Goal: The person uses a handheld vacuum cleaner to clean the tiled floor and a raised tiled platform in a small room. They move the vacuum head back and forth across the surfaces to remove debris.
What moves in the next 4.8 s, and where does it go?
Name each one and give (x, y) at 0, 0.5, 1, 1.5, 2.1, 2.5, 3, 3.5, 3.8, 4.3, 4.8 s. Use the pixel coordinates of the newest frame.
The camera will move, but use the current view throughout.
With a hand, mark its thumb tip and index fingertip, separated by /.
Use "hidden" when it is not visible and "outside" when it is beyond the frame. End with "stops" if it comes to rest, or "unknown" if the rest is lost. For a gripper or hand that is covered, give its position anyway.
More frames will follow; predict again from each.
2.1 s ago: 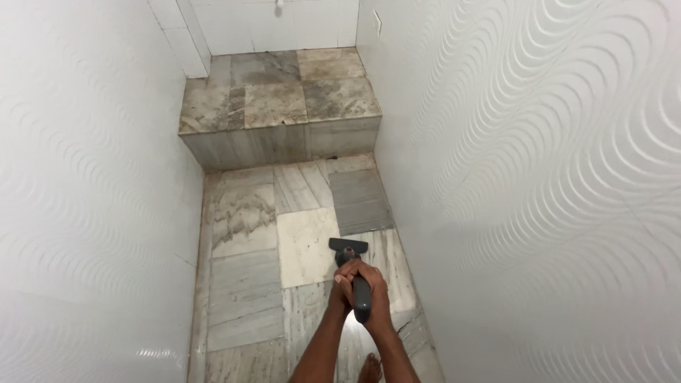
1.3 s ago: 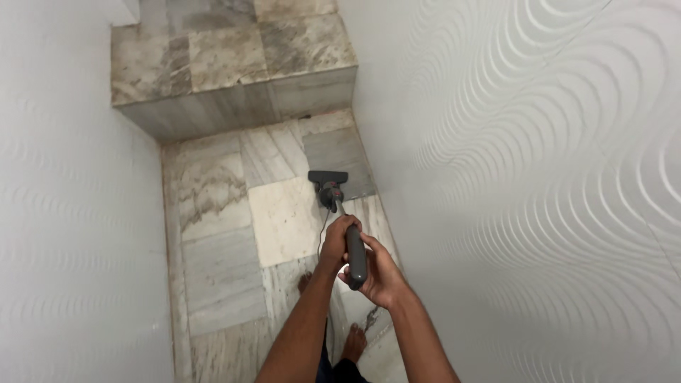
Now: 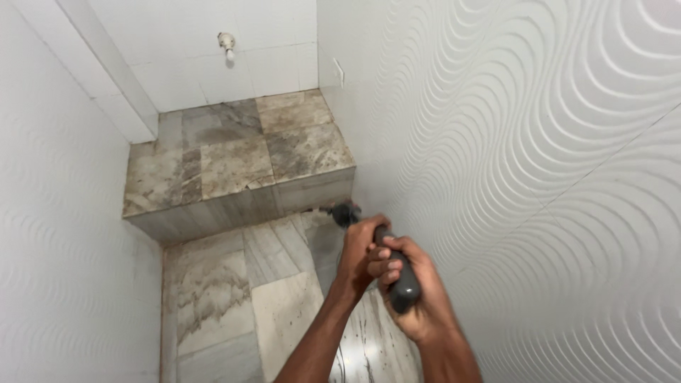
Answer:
dark gray stick vacuum cleaner: (345, 215) (351, 163) (343, 139) (337, 130) (322, 114) (320, 105) (342, 88) (327, 71) (313, 63) (312, 48) (320, 45)
left hand: (395, 235)/(386, 228) (410, 208)/(397, 194) (388, 178)/(377, 169) (381, 171)/(372, 166) (357, 144)/(360, 140) (354, 127)/(355, 128) (383, 113)/(377, 101) (373, 95)/(365, 85) (368, 81)/(358, 77) (361, 82)/(352, 78) (368, 82)/(360, 76)
right hand: (392, 235)/(381, 244) (408, 224)/(390, 225) (378, 191)/(366, 194) (375, 182)/(362, 184) (371, 137)/(348, 153) (384, 137)/(378, 128) (408, 101)/(391, 113) (388, 81)/(373, 90) (378, 67)/(366, 75) (368, 83)/(358, 86) (379, 74)/(370, 77)

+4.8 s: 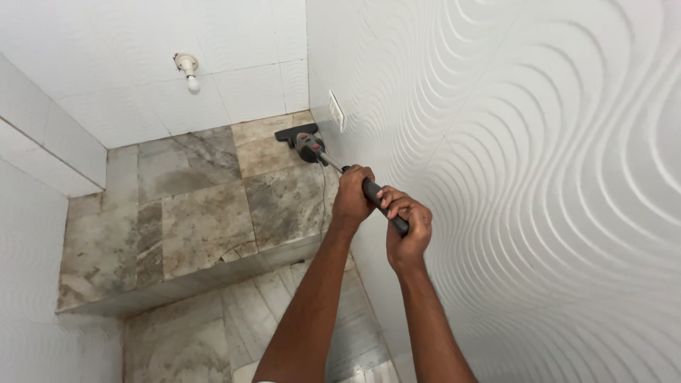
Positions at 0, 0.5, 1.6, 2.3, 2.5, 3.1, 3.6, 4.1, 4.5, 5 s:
dark gray stick vacuum cleaner: (310, 148) (297, 118) (304, 114) (342, 200) (340, 210) (327, 271) (341, 330) outside outside outside
left hand: (381, 190)/(370, 183) (366, 160)/(355, 154) (365, 126)/(358, 125) (393, 217)/(391, 211) (396, 233)/(393, 226) (389, 301)/(389, 292) (416, 351)/(415, 347) outside outside outside
right hand: (405, 209)/(391, 216) (394, 172)/(378, 182) (385, 122)/(374, 136) (433, 232)/(420, 251) (439, 258)/(424, 277) (441, 341)/(422, 364) outside outside outside outside

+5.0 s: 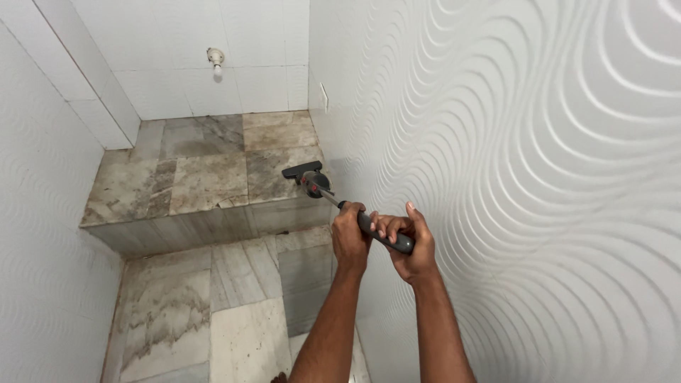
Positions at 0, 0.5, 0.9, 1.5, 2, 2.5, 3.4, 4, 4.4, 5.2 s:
dark gray stick vacuum cleaner: (315, 184) (294, 144) (278, 128) (283, 112) (291, 90) (281, 80) (239, 54) (242, 79) (254, 92) (239, 121)
left hand: (375, 211)/(364, 211) (345, 176)/(339, 175) (324, 162)/(321, 154) (327, 146)/(321, 139) (329, 117)/(324, 112) (318, 103)/(313, 100) (279, 64)/(273, 54) (289, 104)/(281, 99) (302, 118)/(297, 121) (285, 158)/(279, 151)
right hand: (414, 203)/(398, 240) (380, 167)/(364, 195) (356, 142)/(338, 168) (356, 127)/(341, 151) (357, 95)/(343, 116) (343, 77)/(331, 96) (303, 41)/(278, 55) (292, 72)/(270, 79) (305, 98)/(280, 105) (297, 148)/(267, 157)

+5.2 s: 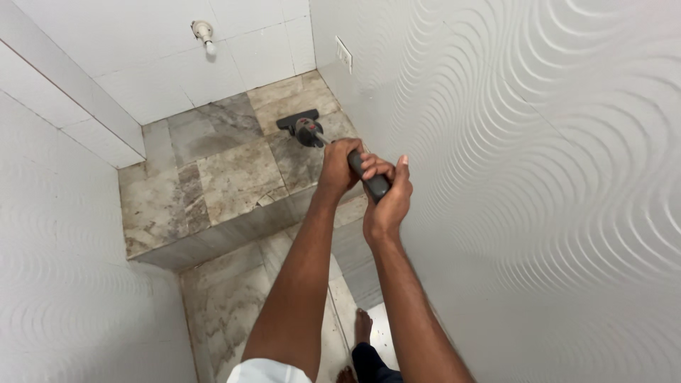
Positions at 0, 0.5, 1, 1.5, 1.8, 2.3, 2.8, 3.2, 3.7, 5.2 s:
dark gray stick vacuum cleaner: (309, 132) (317, 181) (356, 215) (404, 250) (411, 262) (395, 248) (345, 210) (313, 185) (297, 143) (244, 71)
left hand: (364, 160)/(357, 154) (389, 215)/(382, 212) (445, 249)/(433, 243) (496, 268)/(485, 265) (507, 265)/(498, 269) (496, 251)/(490, 260) (442, 217)/(439, 221) (403, 196)/(399, 199) (368, 153)/(370, 153) (299, 104)/(292, 101)
right hand: (408, 159)/(373, 179) (447, 242)/(404, 256) (533, 277)/(485, 293) (616, 306)/(579, 328) (623, 298)/(593, 322) (614, 258)/(574, 284) (556, 209)/(507, 233) (498, 187)/(456, 210) (449, 129)/(417, 154) (296, 85)/(282, 99)

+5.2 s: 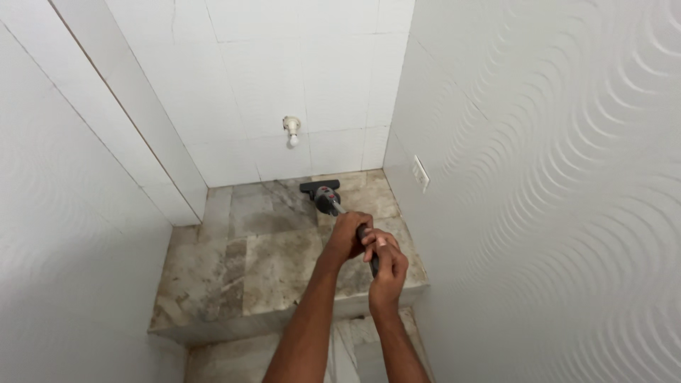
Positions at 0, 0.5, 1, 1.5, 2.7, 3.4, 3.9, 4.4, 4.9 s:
dark gray stick vacuum cleaner: (328, 200) (293, 182) (286, 184) (300, 223) (313, 348) outside outside outside outside
left hand: (372, 235)/(365, 231) (351, 217)/(340, 216) (344, 223)/(333, 221) (366, 262)/(354, 258) outside/(388, 382) outside outside outside outside
right hand: (383, 238)/(364, 246) (355, 222)/(340, 236) (342, 229)/(325, 237) (373, 274)/(353, 285) outside outside outside outside outside

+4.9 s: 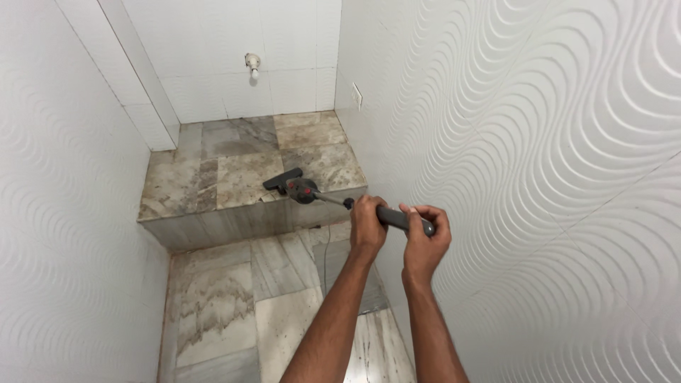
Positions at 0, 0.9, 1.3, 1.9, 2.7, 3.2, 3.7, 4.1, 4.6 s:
dark gray stick vacuum cleaner: (302, 190) (255, 135) (234, 114) (217, 95) (202, 63) (191, 48) (183, 49) (186, 56) (189, 89)
left hand: (381, 216)/(386, 208) (325, 159)/(322, 151) (292, 151)/(287, 146) (233, 116)/(237, 124) (224, 80)/(220, 86) (223, 67)/(213, 71) (223, 70)/(212, 72) (231, 77)/(220, 79) (245, 109)/(229, 112)
right hand: (413, 211)/(416, 210) (338, 139)/(336, 143) (292, 139)/(290, 137) (209, 108)/(213, 125) (210, 77)/(213, 95) (204, 60)/(202, 74) (203, 54)/(199, 69) (205, 58)/(200, 72) (222, 82)/(215, 103)

